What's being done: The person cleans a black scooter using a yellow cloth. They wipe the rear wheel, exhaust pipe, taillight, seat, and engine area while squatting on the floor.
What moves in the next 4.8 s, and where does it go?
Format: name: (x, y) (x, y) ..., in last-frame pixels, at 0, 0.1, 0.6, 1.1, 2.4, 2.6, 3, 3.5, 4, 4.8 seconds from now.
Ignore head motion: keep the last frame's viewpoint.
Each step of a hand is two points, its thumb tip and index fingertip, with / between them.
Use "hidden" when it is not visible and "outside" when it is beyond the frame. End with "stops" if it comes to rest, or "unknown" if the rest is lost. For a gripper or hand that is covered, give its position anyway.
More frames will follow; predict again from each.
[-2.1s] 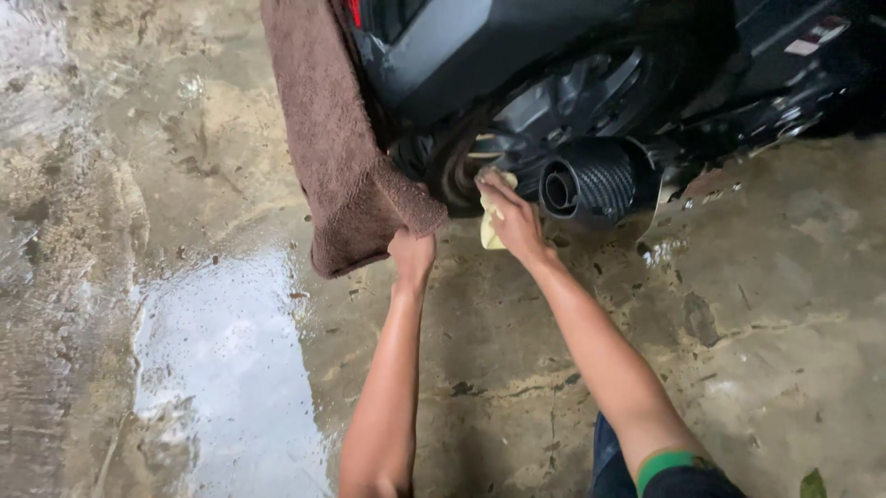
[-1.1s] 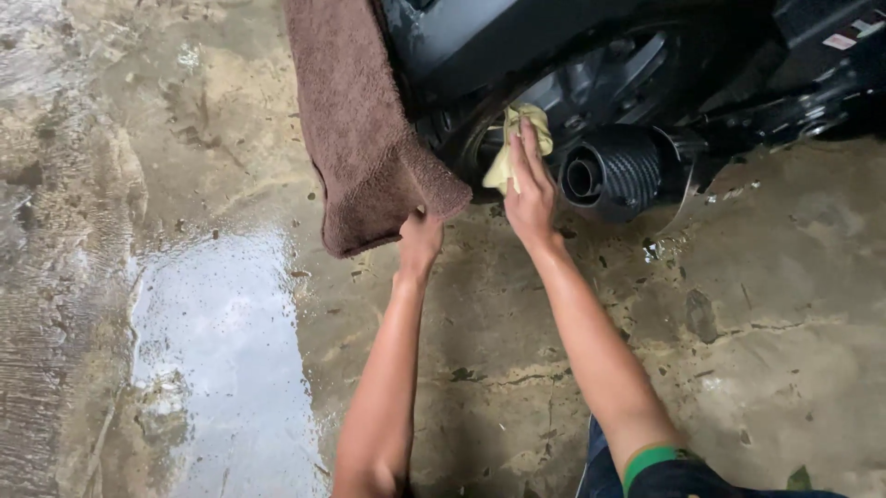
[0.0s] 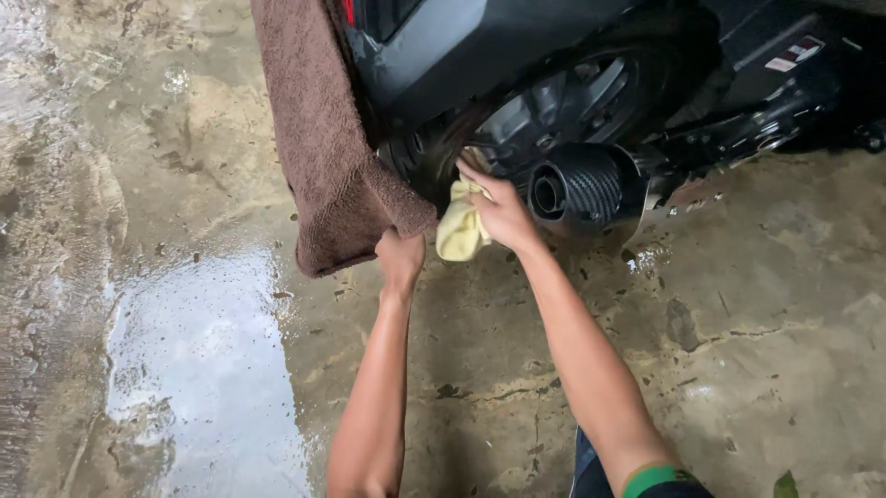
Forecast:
yellow cloth: (462, 221) (474, 238) (499, 200) (504, 181) (483, 221) (495, 229) (514, 179) (488, 202) (511, 166) (521, 176)
left hand: (413, 221)/(415, 240) (413, 220)/(415, 237) (417, 223)/(420, 241) (408, 223)/(412, 241) (413, 232)/(422, 250) (416, 231)/(420, 245) (414, 225)/(422, 237) (408, 202)/(417, 219) (410, 207)/(416, 224) (419, 232)/(421, 241)
right hand: (471, 198)/(455, 163) (476, 212)/(458, 179) (511, 197)/(505, 177) (522, 162)/(521, 157) (485, 233)/(480, 192) (498, 216)/(493, 205) (510, 195)/(526, 150) (486, 224)/(487, 190) (504, 199)/(510, 168) (511, 204)/(507, 186)

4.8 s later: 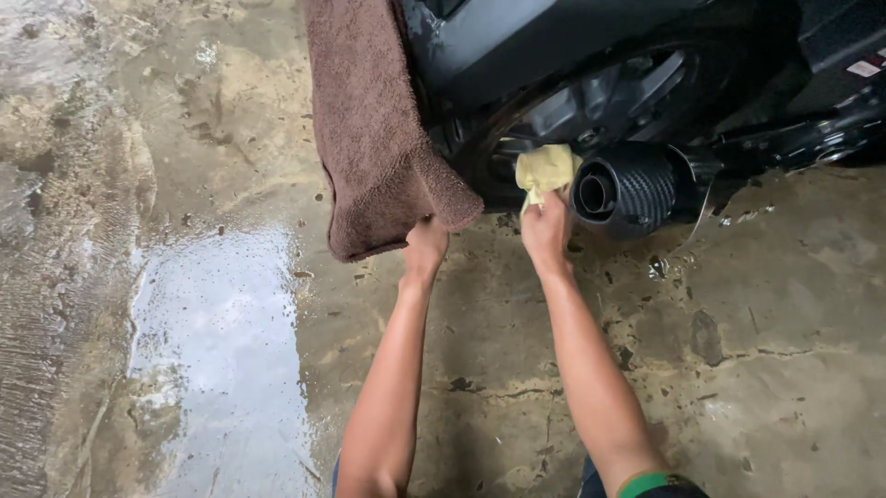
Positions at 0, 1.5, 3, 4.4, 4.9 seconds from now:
yellow cloth: (545, 170) (496, 161) (510, 196) (549, 175) (545, 152)
left hand: (438, 221)/(439, 231) (455, 204)/(432, 195) (450, 198)/(436, 203) (440, 209)/(434, 225) (433, 211)/(435, 224)
right hand: (533, 199)/(530, 180) (501, 187)/(502, 167) (520, 189)/(514, 172) (540, 187)/(566, 159) (525, 185)/(519, 166)

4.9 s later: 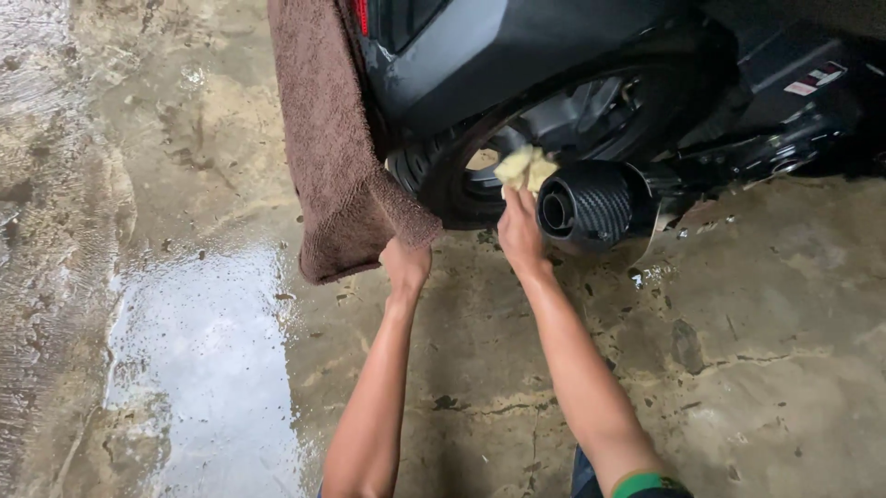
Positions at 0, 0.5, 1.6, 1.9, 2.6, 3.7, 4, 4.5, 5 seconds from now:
yellow cloth: (525, 169) (533, 145) (489, 225) (486, 178) (468, 195) (473, 233) (503, 178) (465, 264) (504, 161)
left hand: (417, 229)/(420, 242) (418, 228)/(418, 242) (423, 237)/(423, 247) (421, 220)/(415, 237) (425, 200)/(392, 187) (419, 232)/(421, 247) (417, 229)/(419, 247) (413, 229)/(421, 236) (423, 245)/(420, 255)
right hand: (507, 201)/(500, 183) (506, 172)/(503, 142) (491, 217)/(517, 184) (494, 181)/(497, 161) (456, 194)/(463, 157) (488, 221)/(507, 174) (490, 208)/(479, 162) (457, 233)/(450, 183) (489, 175)/(477, 148)

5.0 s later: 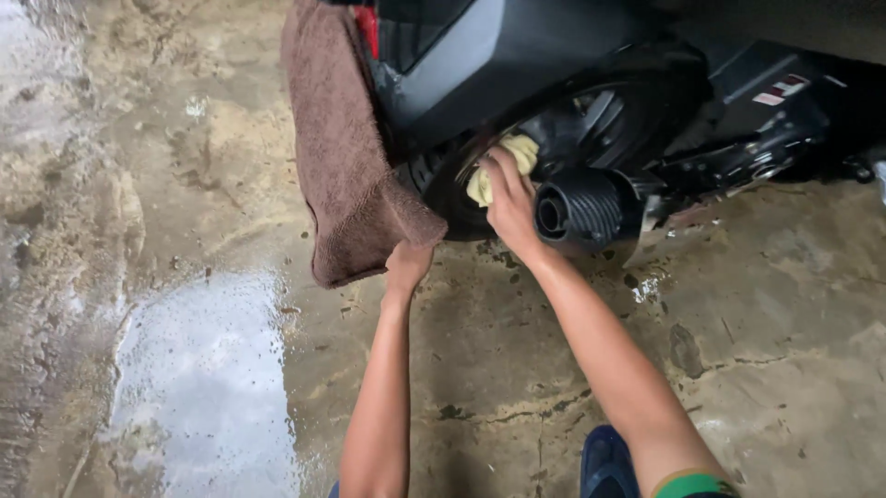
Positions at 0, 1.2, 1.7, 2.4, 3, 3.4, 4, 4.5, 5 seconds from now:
yellow cloth: (504, 166) (490, 230) (479, 161) (494, 206) (476, 173) (466, 196) (458, 187) (536, 150) (532, 169)
left hand: (426, 249)/(422, 259) (423, 241)/(426, 251) (420, 244)/(420, 254) (417, 229)/(419, 240) (421, 234)/(420, 244) (425, 210)/(430, 229) (418, 208)/(398, 203) (424, 206)/(409, 211) (423, 223)/(393, 210)
right hand: (491, 179)/(479, 154) (481, 239)/(478, 225) (469, 177)/(462, 137) (507, 190)/(527, 180) (463, 183)/(482, 142) (466, 170)/(458, 158) (439, 188)/(467, 147) (500, 168)/(523, 135) (516, 194)/(523, 160)

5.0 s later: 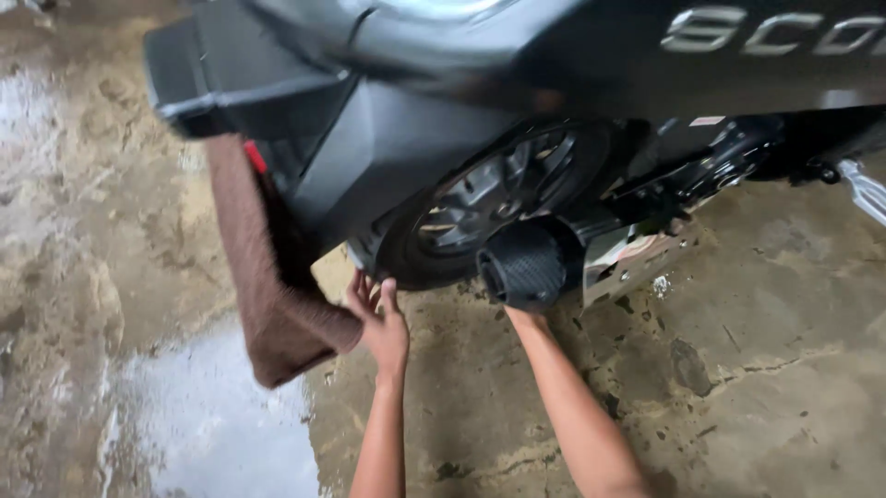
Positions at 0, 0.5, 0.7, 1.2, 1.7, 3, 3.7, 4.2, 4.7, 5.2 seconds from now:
yellow cloth: (490, 209) (493, 221) (460, 254) (444, 269) (447, 287) (439, 271) (484, 251) (474, 248) (428, 272) (441, 256)
left hand: (391, 277)/(359, 267) (391, 278)/(364, 271) (394, 277)/(367, 272) (400, 287)/(390, 281) (443, 286)/(434, 273) (398, 308)/(398, 316) (397, 301)/(402, 317) (384, 299)/(390, 314) (387, 279)/(383, 301) (398, 286)/(397, 304)
right hand: (483, 231)/(483, 197) (458, 228)/(485, 200) (445, 266)/(443, 240) (442, 247)/(444, 230) (474, 293)/(472, 253) (432, 248)/(422, 226) (481, 252)/(474, 247) (469, 240)/(473, 232) (417, 239)/(411, 233) (445, 221)/(441, 207)

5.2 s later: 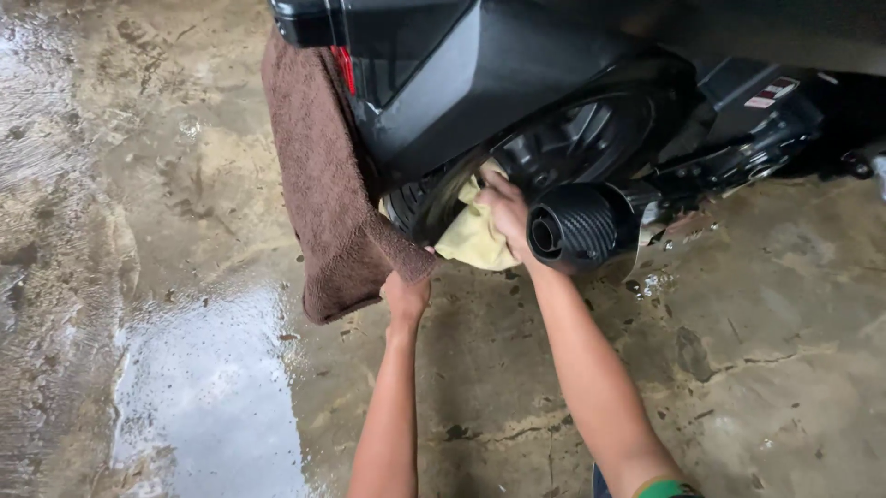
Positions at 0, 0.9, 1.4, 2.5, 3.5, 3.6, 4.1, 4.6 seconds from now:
yellow cloth: (478, 228) (474, 236) (473, 248) (479, 270) (455, 253) (452, 253) (453, 266) (465, 225)
left hand: (429, 255)/(423, 274) (429, 274)/(424, 275) (432, 267)/(433, 268) (434, 238)/(412, 244) (418, 252)/(407, 237) (414, 255)/(411, 247) (413, 256)/(418, 265) (409, 256)/(413, 287)
right hand: (487, 194)/(482, 182) (478, 209)/(462, 181) (451, 255)/(451, 239) (467, 296)/(456, 253) (454, 250)/(451, 225) (455, 252)/(450, 221) (452, 261)/(448, 229) (465, 231)/(475, 179)

